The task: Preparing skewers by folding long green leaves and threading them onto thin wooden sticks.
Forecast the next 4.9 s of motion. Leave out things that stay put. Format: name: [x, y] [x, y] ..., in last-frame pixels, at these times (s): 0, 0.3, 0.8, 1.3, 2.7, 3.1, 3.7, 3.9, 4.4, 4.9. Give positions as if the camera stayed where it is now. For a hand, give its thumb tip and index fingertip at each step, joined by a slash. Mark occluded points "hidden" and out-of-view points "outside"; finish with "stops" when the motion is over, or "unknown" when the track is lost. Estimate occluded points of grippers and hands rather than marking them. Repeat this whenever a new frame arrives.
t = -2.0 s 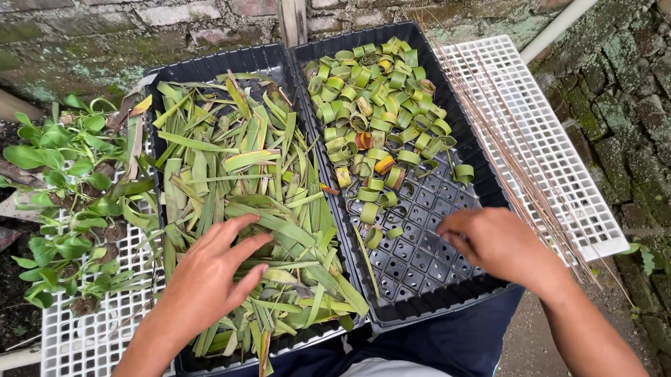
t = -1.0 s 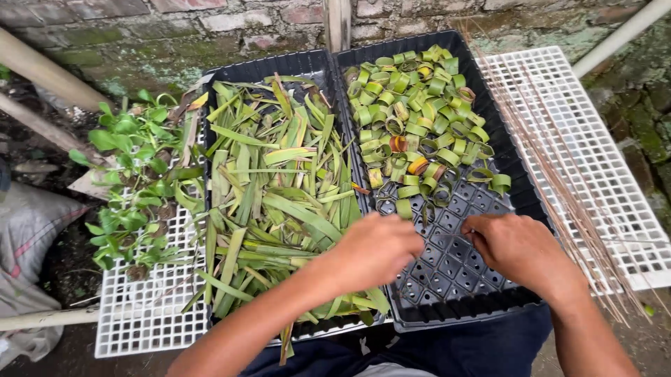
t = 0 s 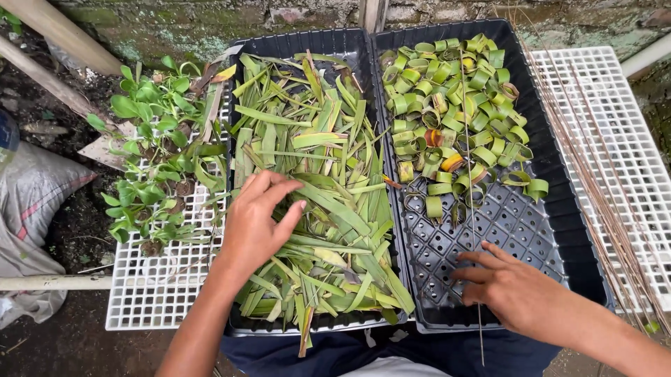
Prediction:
left hand: [300, 202]/[301, 182] [318, 182]/[324, 178] [302, 181]/[305, 178] [385, 248]/[385, 239] [360, 235]/[364, 233] [345, 236]/[329, 235] [364, 241]/[342, 215] [356, 254]/[343, 217] [324, 221]/[329, 208] [277, 183]/[245, 139]
right hand: [488, 299]/[463, 307] [397, 273]/[403, 267] [383, 227]/[377, 217] [337, 178]/[319, 167] [370, 178]/[360, 178] [383, 207]/[385, 211] [377, 197]/[364, 197] [367, 202]/[363, 205] [360, 187]/[354, 193] [333, 145]/[309, 120]

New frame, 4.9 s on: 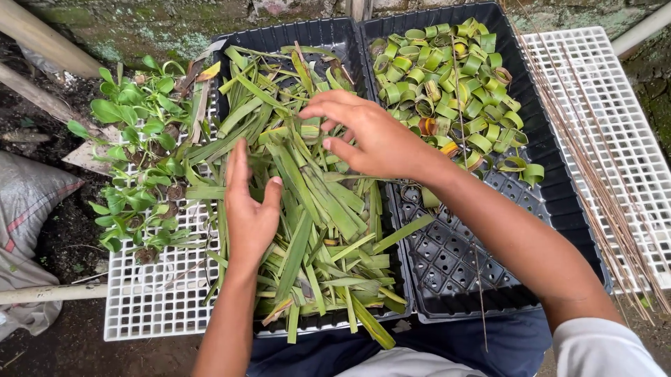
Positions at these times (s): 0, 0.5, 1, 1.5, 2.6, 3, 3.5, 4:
green leaf strip: [403, 234] [403, 234] [392, 240] [425, 182] [277, 151] [232, 159] [247, 162] [263, 167]
left hand: [274, 182]/[237, 138] [324, 228]/[323, 188] [348, 233]/[351, 216] [361, 227]/[360, 202] [276, 139]/[278, 129] [231, 141]/[238, 128] [248, 143]/[254, 134] [265, 147]/[270, 136]
right hand: [330, 140]/[304, 116] [361, 193]/[348, 181] [419, 227]/[414, 218] [473, 163]/[455, 135] [383, 188]/[375, 182] [341, 216]/[337, 198] [356, 225]/[363, 221] [329, 214]/[336, 208]

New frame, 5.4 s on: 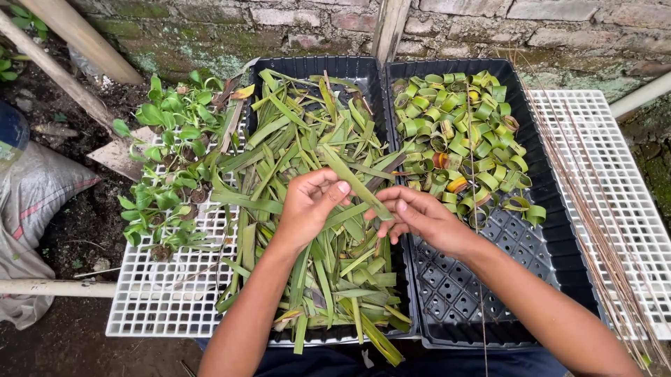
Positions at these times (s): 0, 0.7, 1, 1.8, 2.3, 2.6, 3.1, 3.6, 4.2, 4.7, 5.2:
green leaf strip: [353, 182] [330, 182] [321, 181] [295, 187] [284, 184] [287, 184] [289, 187] [356, 188] [340, 203] [360, 185] [368, 201]
long green leaf strip: hidden hidden [350, 213] [348, 213] [362, 201] [383, 180] stops
left hand: [347, 186]/[354, 188] [318, 168]/[324, 173] [317, 170]/[316, 183] [286, 167]/[294, 174] [276, 163]/[282, 177] [280, 162]/[288, 176] [283, 162]/[291, 173] [316, 167]/[315, 167] [363, 197]/[354, 183] [353, 189]/[359, 168] [367, 196]/[375, 182]
right hand: [397, 201]/[373, 201] [383, 222]/[381, 209] [368, 236]/[371, 238] [382, 234]/[367, 194] [403, 226]/[388, 187] [387, 209]/[380, 194] [362, 220]/[360, 221] [379, 223]/[374, 220] [379, 225]/[373, 226] [394, 207]/[388, 212] [382, 226]/[379, 221]

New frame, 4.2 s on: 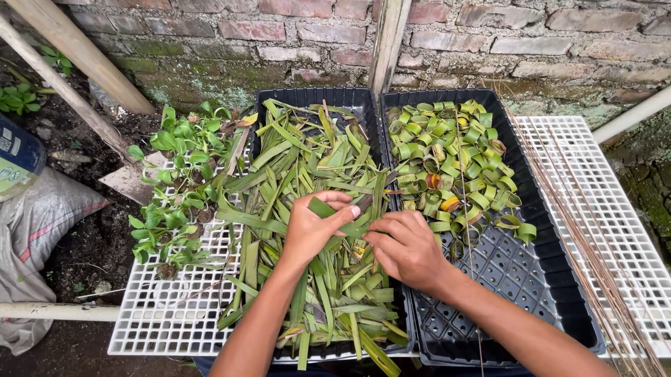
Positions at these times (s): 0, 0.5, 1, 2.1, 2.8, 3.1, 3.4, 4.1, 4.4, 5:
green leaf strip: [338, 218] [355, 202] [363, 216] [382, 234] [385, 221] [388, 217] [388, 216] [390, 215] [385, 217] [370, 211]
left hand: [358, 212]/[350, 200] [349, 206]/[355, 186] [362, 212]/[370, 199] [367, 223]/[384, 223] [366, 225]/[367, 213] [381, 230]/[385, 229] [379, 227]/[383, 227] [381, 227]/[384, 218] [383, 227]/[387, 217] [369, 217]/[375, 215]
right hand: [374, 239]/[368, 240] [387, 222]/[381, 226] [376, 238]/[373, 234] [384, 235]/[396, 204] [393, 229]/[411, 209] [395, 227]/[411, 212] [393, 230]/[405, 210] [394, 229]/[410, 214] [390, 226]/[404, 218] [471, 352]/[480, 364]

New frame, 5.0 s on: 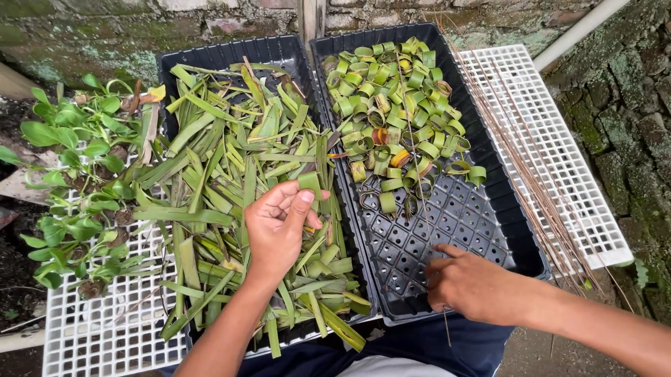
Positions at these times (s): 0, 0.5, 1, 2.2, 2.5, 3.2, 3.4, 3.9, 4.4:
thin wooden stick: [421, 194] [494, 250] [449, 202] [439, 234] [437, 216] [426, 185] stops
green leaf strip: [309, 184] [301, 182] [302, 186] [320, 199] [314, 184] [318, 184] [323, 188] [322, 198] [323, 204]
left hand: [309, 193]/[317, 188] [305, 194]/[310, 184] [310, 199]/[314, 183] [313, 206]/[328, 204] [314, 197]/[317, 178] [311, 199]/[312, 189] [315, 201]/[316, 191] [320, 209]/[323, 205] [318, 212]/[325, 211]
right hand: [435, 307]/[444, 316] [385, 241]/[371, 245] [338, 194]/[331, 192] [335, 204]/[338, 212] [334, 188]/[330, 193] [334, 193]/[329, 185] [331, 194]/[328, 193] [327, 204]/[330, 208] [339, 205]/[333, 206]

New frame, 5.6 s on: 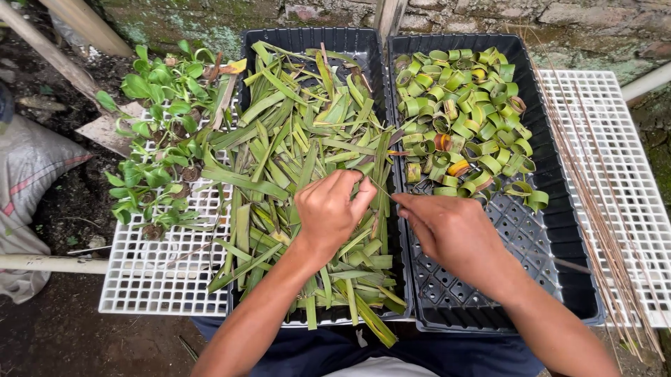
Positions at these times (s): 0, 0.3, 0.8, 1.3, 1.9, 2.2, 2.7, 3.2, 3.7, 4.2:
thin wooden stick: [503, 240] [579, 209] [600, 233] [526, 231] [509, 204] stops
green leaf strip: [362, 186] [383, 183] [452, 240] [452, 240] [452, 240] [452, 240] [452, 240] hidden hidden hidden
yellow and brown leaf strip: [228, 68] [228, 68] [228, 68] [240, 65] [402, 173] [448, 196] [454, 197] [364, 151] [388, 160] [404, 176]
left hand: [359, 180]/[361, 183] [384, 192]/[389, 193] [427, 189]/[437, 184] [241, 75]/[245, 66] [373, 228]/[377, 229] [410, 255]/[411, 248] [412, 212]/[401, 193] [350, 147]/[356, 153] [375, 155]/[378, 163] [392, 174]/[390, 156]
right hand: [403, 210]/[392, 206] [478, 215]/[463, 207] [520, 228]/[509, 214] [425, 315]/[436, 294] [471, 343]/[470, 341] [488, 249]/[469, 235] [429, 187]/[429, 193] [444, 225]/[448, 223] [396, 200]/[399, 182] [406, 213]/[389, 205]

